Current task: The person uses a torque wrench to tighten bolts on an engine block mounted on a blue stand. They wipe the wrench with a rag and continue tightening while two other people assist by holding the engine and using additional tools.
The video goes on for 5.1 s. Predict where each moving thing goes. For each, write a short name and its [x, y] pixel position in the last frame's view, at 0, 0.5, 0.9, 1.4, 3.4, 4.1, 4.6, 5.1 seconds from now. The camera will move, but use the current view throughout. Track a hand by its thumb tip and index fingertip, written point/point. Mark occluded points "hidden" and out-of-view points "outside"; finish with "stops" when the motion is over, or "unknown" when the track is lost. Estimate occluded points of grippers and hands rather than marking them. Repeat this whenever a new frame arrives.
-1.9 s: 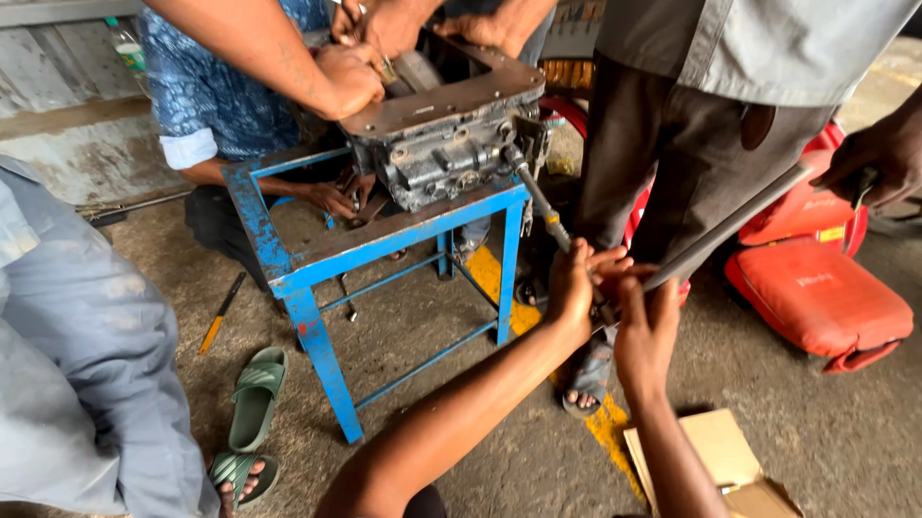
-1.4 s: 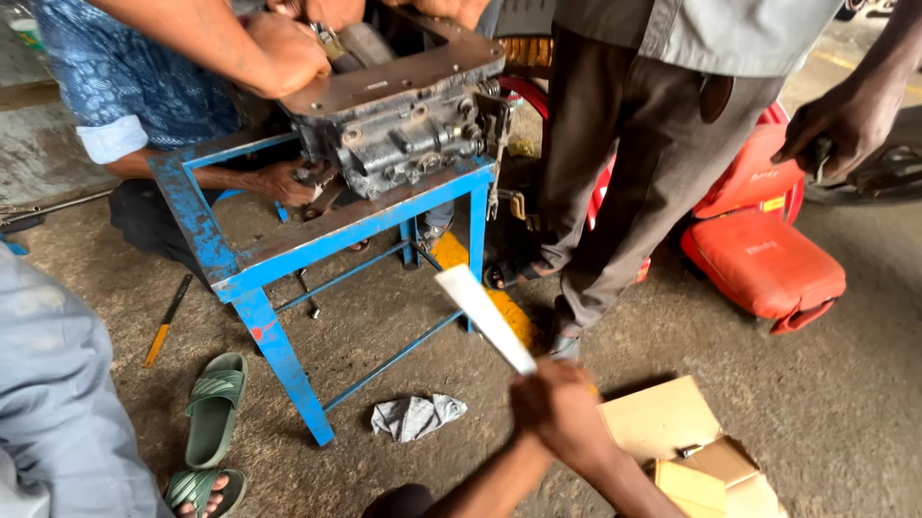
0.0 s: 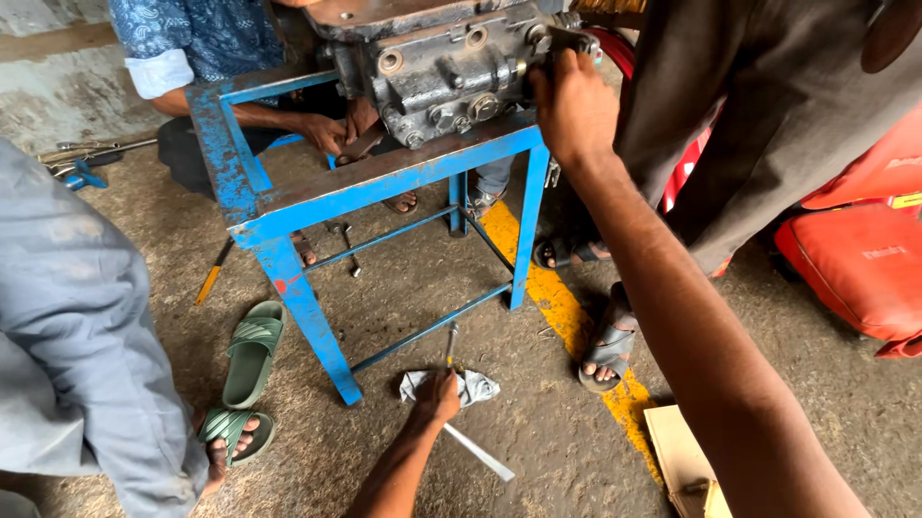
T-handle socket wrench with yellow band: [448, 366] [460, 383] stops
small metal valve bolt: [527, 66] hidden hidden hidden [555, 85] [563, 89] [672, 334] [727, 457]
left hand: [455, 386]/[453, 367] [547, 49]/[549, 43] [537, 68]/[543, 63] [537, 75]/[541, 66] unknown
right hand: [535, 70]/[559, 69] [545, 81]/[569, 86] [546, 85]/[566, 97] [545, 90]/[569, 95] [574, 55]/[555, 91] [556, 67]/[563, 69] [625, 407]/[626, 413] [749, 433]/[736, 415]

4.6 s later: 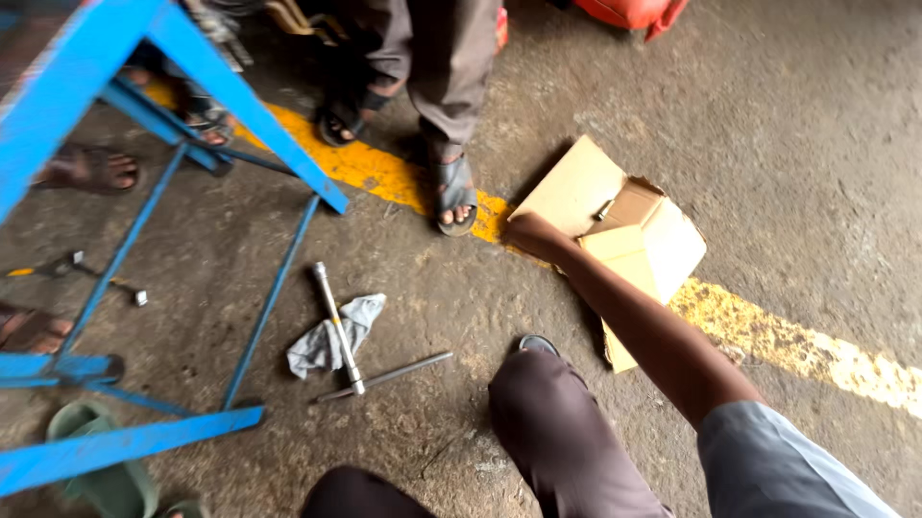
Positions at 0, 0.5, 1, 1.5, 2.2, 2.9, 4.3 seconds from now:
T-handle socket wrench with yellow band: [339, 327] [339, 327] [359, 308] [341, 313] hidden hidden hidden
grey rag: [334, 338] [334, 338] [379, 310] [377, 318] [360, 280] hidden hidden
small metal valve bolt: [496, 146] [596, 217] [656, 173] stops
right hand: [498, 240]/[502, 243] [600, 192]/[586, 183] [455, 343]/[448, 341] [224, 137]/[173, 108] unknown

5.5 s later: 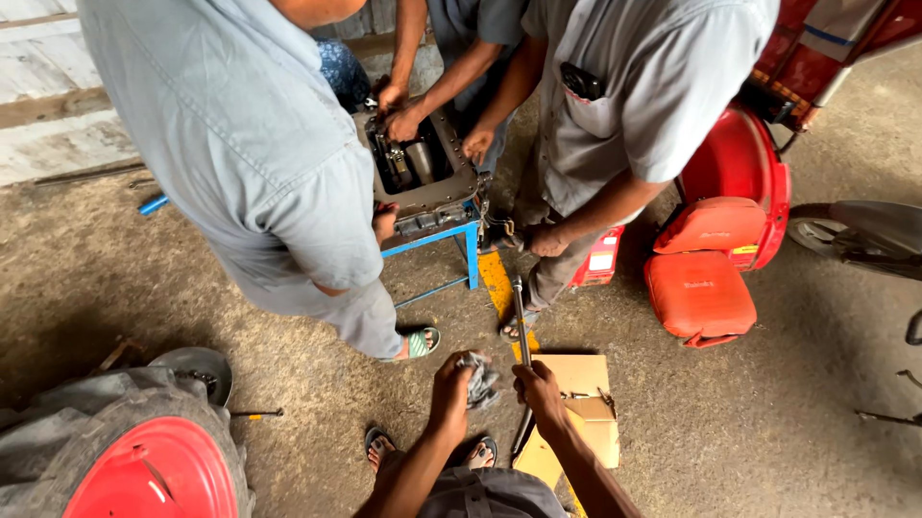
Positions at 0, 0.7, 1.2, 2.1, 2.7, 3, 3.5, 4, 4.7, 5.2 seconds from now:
T-handle socket wrench with yellow band: [524, 345] [514, 335] [486, 353] [503, 352] [501, 344] [488, 338] [488, 338] [499, 331] [501, 335] [477, 338]
grey rag: [480, 380] [493, 378] [465, 377] [475, 383] [479, 376] [478, 369] [477, 370] [463, 364] [408, 304] [397, 300]
left hand: [476, 365]/[487, 358] [490, 367]/[496, 355] [458, 359]/[468, 350] [474, 358]/[478, 357] [466, 351]/[477, 352] [462, 343]/[474, 341] [471, 340]/[478, 344] [459, 342]/[465, 343] [389, 281]/[391, 277] [374, 280]/[382, 277]
right hand: [517, 367]/[518, 378] [509, 366]/[504, 372] [493, 389]/[487, 390] [501, 382]/[498, 382] [501, 378]/[499, 382] [492, 380]/[494, 388] [490, 370]/[489, 377] [497, 363]/[495, 369] [503, 368]/[503, 377] [491, 367]/[494, 378]

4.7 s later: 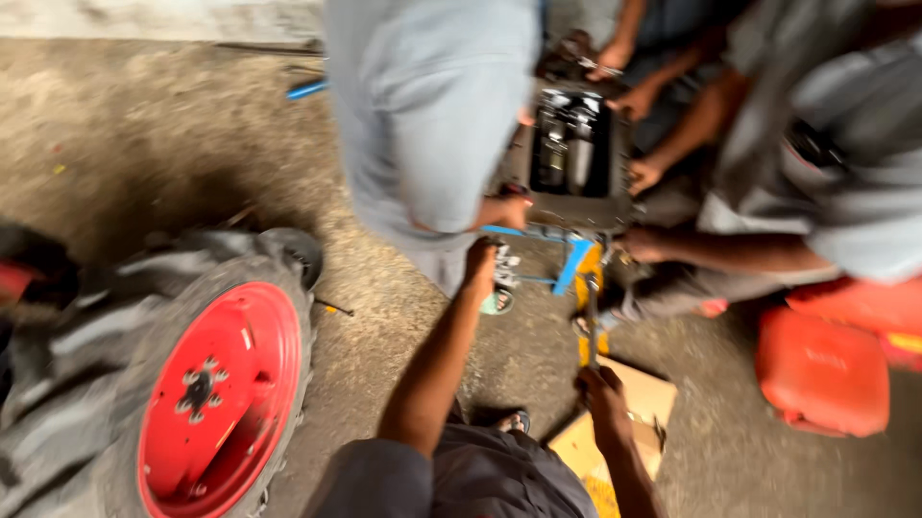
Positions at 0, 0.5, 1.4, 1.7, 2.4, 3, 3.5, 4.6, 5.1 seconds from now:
T-handle socket wrench with yellow band: [592, 335] [566, 329] [589, 404] [590, 439] [485, 350] [451, 365] [494, 351] [542, 282] [523, 289]
grey rag: [504, 268] [495, 260] hidden hidden [472, 398] [456, 424] [478, 409] [526, 310] [494, 326]
left hand: [494, 239]/[497, 236] [480, 233]/[488, 233] [435, 339]/[438, 349] [444, 353]/[443, 363] [472, 365]/[479, 381] [470, 395]/[474, 401] [502, 374]/[505, 387] [545, 281]/[546, 289] [502, 324]/[505, 328]
right hand: [584, 368]/[579, 376] [570, 362]/[569, 374] [588, 402]/[590, 412] [583, 416]/[587, 430] [487, 401]/[487, 404] [460, 426]/[465, 423] [490, 404]/[490, 410] [541, 333]/[533, 330] [521, 328]/[511, 319]

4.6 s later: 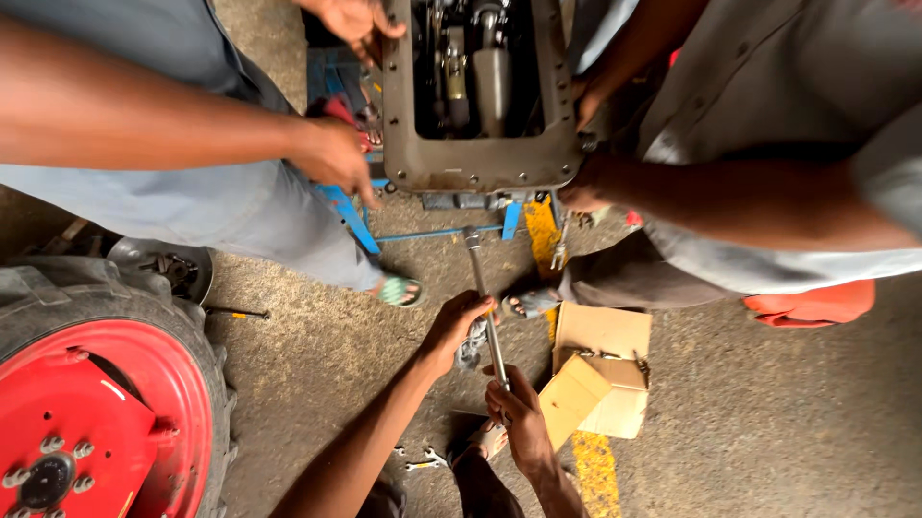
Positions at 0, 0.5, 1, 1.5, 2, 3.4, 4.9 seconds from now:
T-handle socket wrench with yellow band: [486, 305] [467, 302] [491, 298] [508, 308] [519, 270] [522, 287] [533, 299]
grey rag: [471, 344] [440, 356] hidden hidden hidden [496, 325] [527, 326]
left hand: [490, 300]/[494, 307] [448, 353]/[454, 353] [442, 364]/[437, 354] [474, 354]/[470, 349] [541, 332]/[538, 332] [530, 313]/[530, 314] [548, 302]/[547, 311]
right hand: [493, 385]/[483, 375] [472, 356]/[459, 346] [487, 346]/[478, 330] [520, 342]/[506, 326] [494, 318]/[513, 308] [571, 356]/[562, 354] [521, 364]/[518, 352]

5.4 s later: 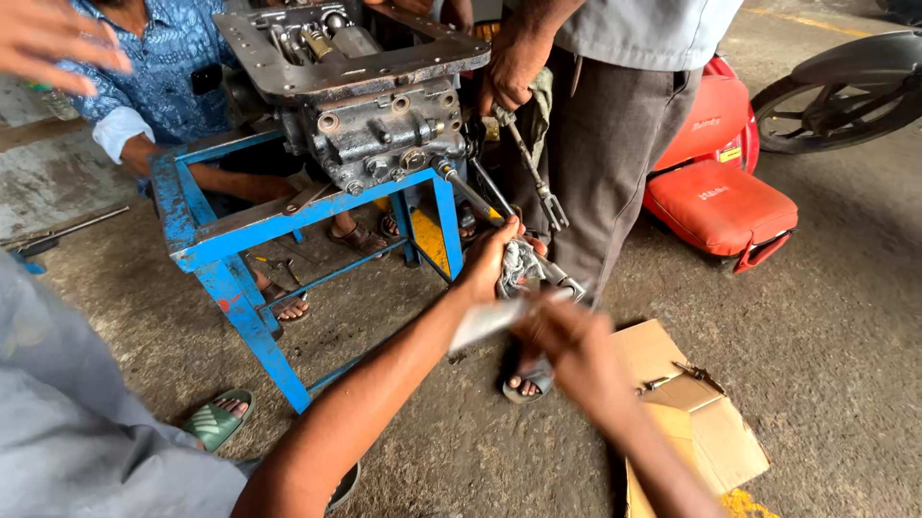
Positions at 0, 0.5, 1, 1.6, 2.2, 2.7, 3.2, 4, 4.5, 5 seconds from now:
T-handle socket wrench with yellow band: [498, 220] [492, 224] [493, 220] [489, 229] [482, 223] [493, 219] [500, 245] [450, 232] [462, 239] [455, 244]
grey rag: [519, 269] [515, 279] [513, 267] [503, 281] [506, 274] [514, 264] [537, 305] [462, 287] [399, 352] [445, 345]
left hand: [513, 217]/[523, 233] [504, 212]/[513, 228] [498, 210]/[507, 225] [498, 216]/[508, 230] [494, 205]/[507, 221] [495, 207]/[506, 221] [509, 236]/[519, 253] [464, 224]/[473, 245] [438, 269]/[479, 309] [472, 289]/[473, 309]
right hand: [532, 326]/[523, 322] [606, 248]/[595, 260] [543, 321]/[534, 300] [602, 265]/[583, 245] [581, 278]/[571, 269] [561, 323]/[553, 317] [612, 272]/[663, 239] [503, 280]/[493, 268] [504, 311]/[483, 266] [490, 320]/[490, 244]

